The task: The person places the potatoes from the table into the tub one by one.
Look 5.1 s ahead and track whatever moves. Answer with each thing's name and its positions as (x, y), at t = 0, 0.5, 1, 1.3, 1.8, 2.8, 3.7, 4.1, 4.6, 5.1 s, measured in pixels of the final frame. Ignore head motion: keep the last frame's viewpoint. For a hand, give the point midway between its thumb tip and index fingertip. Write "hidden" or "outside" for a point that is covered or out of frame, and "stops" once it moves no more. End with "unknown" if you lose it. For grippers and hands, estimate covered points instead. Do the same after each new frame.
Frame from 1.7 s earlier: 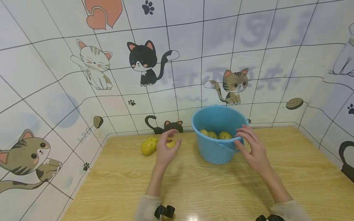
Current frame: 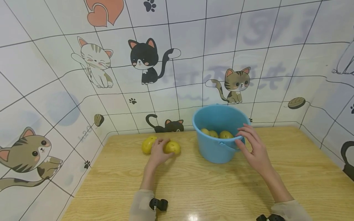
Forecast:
yellow potato: (172, 148) (172, 151) (172, 151) (171, 149) (172, 141) (178, 131) (195, 124) (205, 123) (214, 123) hidden
left hand: (174, 147) (174, 151) (174, 152) (173, 150) (173, 142) (180, 132) (197, 124) (206, 123) (215, 123) (216, 125)

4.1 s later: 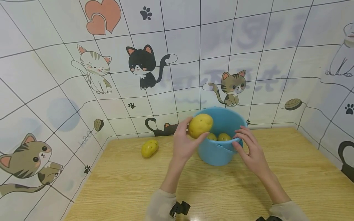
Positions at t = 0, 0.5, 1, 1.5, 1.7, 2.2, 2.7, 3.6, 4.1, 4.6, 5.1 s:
yellow potato: (200, 125) (209, 125) hidden hidden hidden hidden hidden hidden hidden hidden hidden
left hand: (203, 126) (212, 125) (212, 127) (209, 129) (205, 130) (194, 133) (183, 132) (163, 132) (155, 136) (151, 142) (152, 147)

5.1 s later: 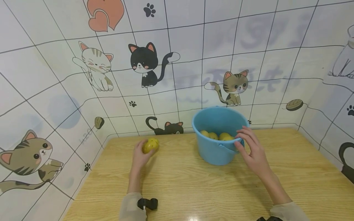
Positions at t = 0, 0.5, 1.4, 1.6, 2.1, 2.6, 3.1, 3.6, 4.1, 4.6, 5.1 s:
yellow potato: (150, 146) (150, 147) (153, 140) (158, 139) (165, 134) (174, 128) (188, 125) (204, 123) (213, 123) (211, 134) (211, 134)
left hand: (152, 145) (151, 147) (153, 142) (158, 140) (165, 135) (174, 129) (187, 128) (205, 125) (214, 125) (214, 125) (215, 130)

